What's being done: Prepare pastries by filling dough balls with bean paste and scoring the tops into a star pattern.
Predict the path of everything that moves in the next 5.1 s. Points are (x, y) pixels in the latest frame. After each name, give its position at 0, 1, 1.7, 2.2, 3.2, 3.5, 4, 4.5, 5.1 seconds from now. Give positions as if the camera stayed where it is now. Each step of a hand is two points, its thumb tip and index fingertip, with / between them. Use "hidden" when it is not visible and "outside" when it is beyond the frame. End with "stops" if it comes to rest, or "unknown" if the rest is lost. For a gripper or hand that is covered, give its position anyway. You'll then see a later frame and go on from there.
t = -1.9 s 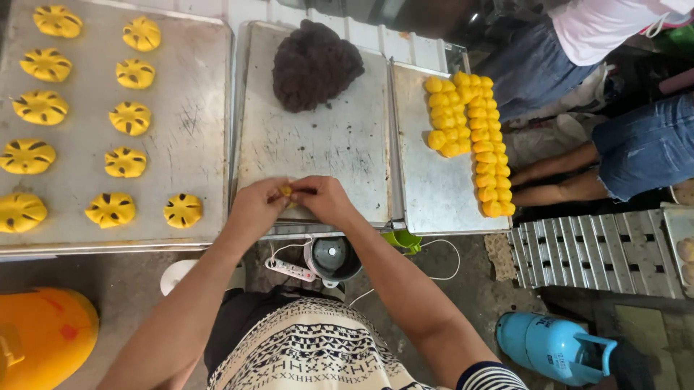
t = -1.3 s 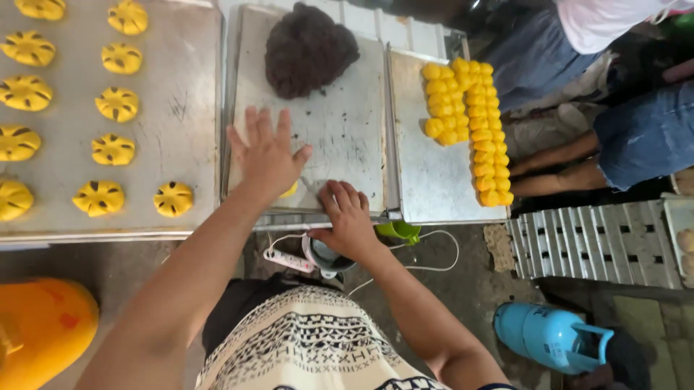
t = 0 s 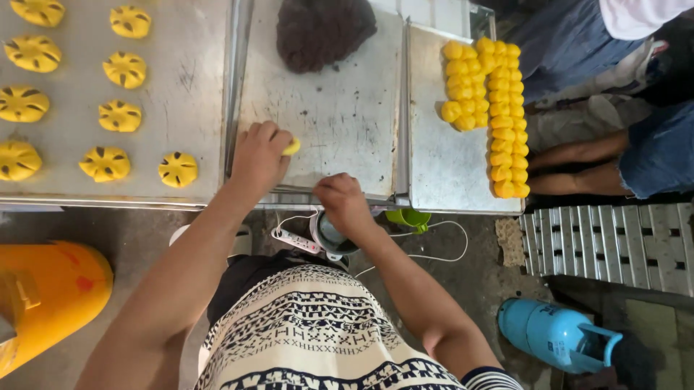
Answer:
yellow filled dough ball: (290, 146) (272, 250) (225, 308) (262, 282) (271, 286) (271, 285) (271, 284) (274, 285) (250, 269)
left hand: (290, 163)/(287, 144) (275, 254)/(263, 227) (226, 309)/(219, 302) (263, 288)/(258, 277) (273, 290)/(268, 281) (273, 289)/(267, 280) (273, 288)/(267, 279) (277, 289)/(269, 281) (251, 274)/(243, 263)
right hand: (319, 198)/(313, 195) (356, 288)/(355, 281) (319, 270)/(322, 268) (336, 213)/(338, 213) (331, 205)/(334, 199) (329, 204)/(332, 198) (332, 211)/(334, 212) (336, 207)/(345, 203) (319, 240)/(320, 230)

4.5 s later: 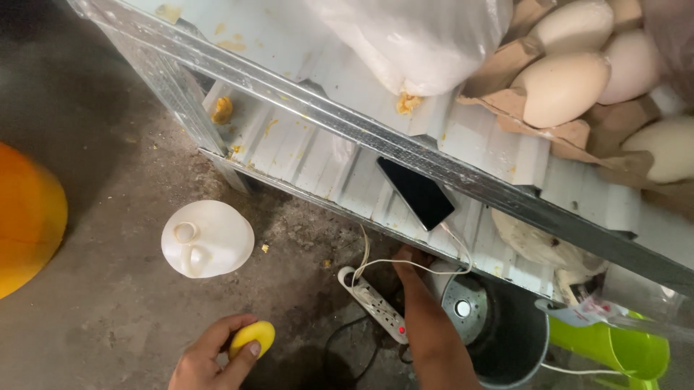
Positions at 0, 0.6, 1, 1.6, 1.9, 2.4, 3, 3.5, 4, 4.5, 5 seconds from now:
yellow filled dough ball: (253, 340) (230, 280) (207, 292) hidden hidden hidden hidden hidden hidden hidden hidden
left hand: (253, 353)/(249, 324) (226, 290)/(224, 262) unknown
right hand: (403, 248)/(418, 248) (375, 285)/(385, 268) outside/(420, 367) unknown

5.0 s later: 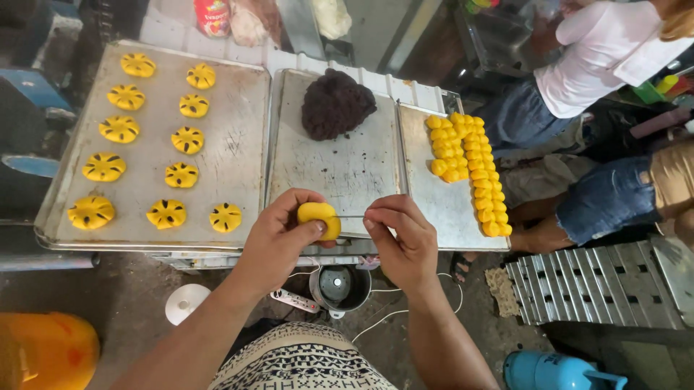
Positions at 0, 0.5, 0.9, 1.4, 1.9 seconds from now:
small metal blade: (351, 217) (324, 220) (339, 215) (336, 223) (341, 232)
right hand: (367, 216)/(366, 216) (340, 214)/(336, 218) (348, 214)/(345, 214) (352, 217)/(349, 219) (353, 230)/(351, 230)

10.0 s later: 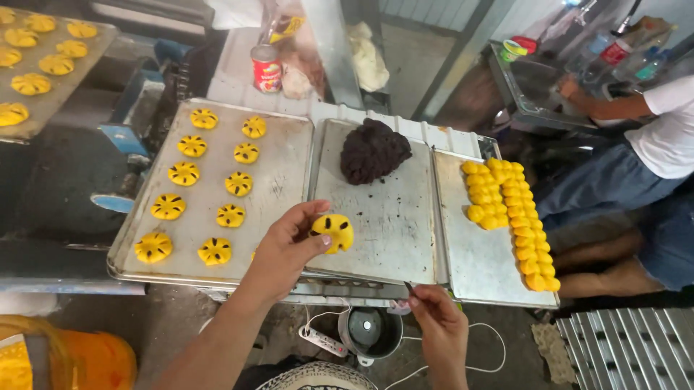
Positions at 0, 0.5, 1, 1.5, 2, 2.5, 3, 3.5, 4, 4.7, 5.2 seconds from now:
yellow filled dough ball: (332, 233) (276, 187) (280, 231) (277, 237) (253, 234) stops
small metal blade: (409, 288) (427, 306) (416, 301) (405, 298) (394, 278) (391, 277) (381, 274) stops
yellow dough ball: (488, 222) (488, 222) (488, 222) (488, 222) (488, 222) (488, 222) (488, 222) (481, 230) (437, 283) (314, 262) (288, 263)
left hand: (325, 242)/(327, 207) (272, 189)/(272, 171) (277, 233)/(280, 220) (271, 235)/(271, 218) (335, 329)/(343, 308) (337, 332)/(345, 313) (327, 330)/(336, 309) (340, 352)/(337, 328) (410, 312)/(393, 278) (309, 263)/(312, 260) (286, 263)/(293, 259)
right hand: (413, 303)/(415, 295) (430, 325)/(432, 317) (421, 318)/(422, 308) (410, 314)/(411, 304) (398, 294)/(401, 289) (394, 292)/(395, 289) (464, 263)/(472, 260) (476, 235)/(485, 230) (448, 284)/(446, 274) (340, 258)/(342, 244) (337, 172)/(346, 167)

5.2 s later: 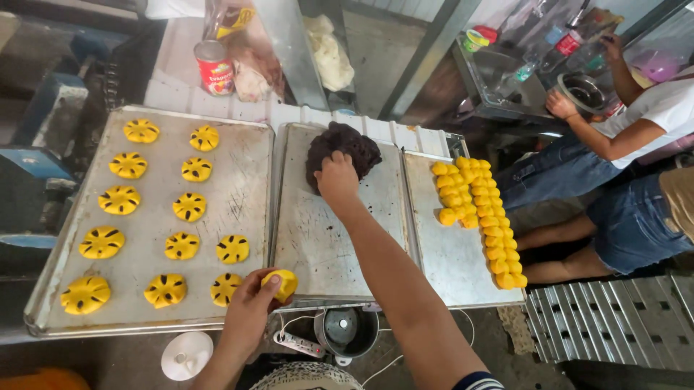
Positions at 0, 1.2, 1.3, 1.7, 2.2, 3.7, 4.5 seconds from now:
yellow dough ball: (280, 285) (284, 278) (286, 277) (285, 274) (302, 261) (291, 266) (290, 284)
small piece of dark bean paste: hidden (350, 174) (349, 173) (357, 170) (318, 256) (291, 265) (289, 286)
left hand: (273, 279)/(280, 272) (277, 279)/(281, 270) (278, 279)/(283, 269) (280, 274)/(284, 264) (294, 254)/(298, 248) (293, 262)/(290, 246) (291, 284)/(288, 269)
right hand: (317, 172)/(326, 166) (345, 174)/(347, 167) (344, 174)/(347, 165) (359, 172)/(359, 164) (310, 265)/(314, 245) (382, 251)/(386, 243) (326, 196)/(339, 189)

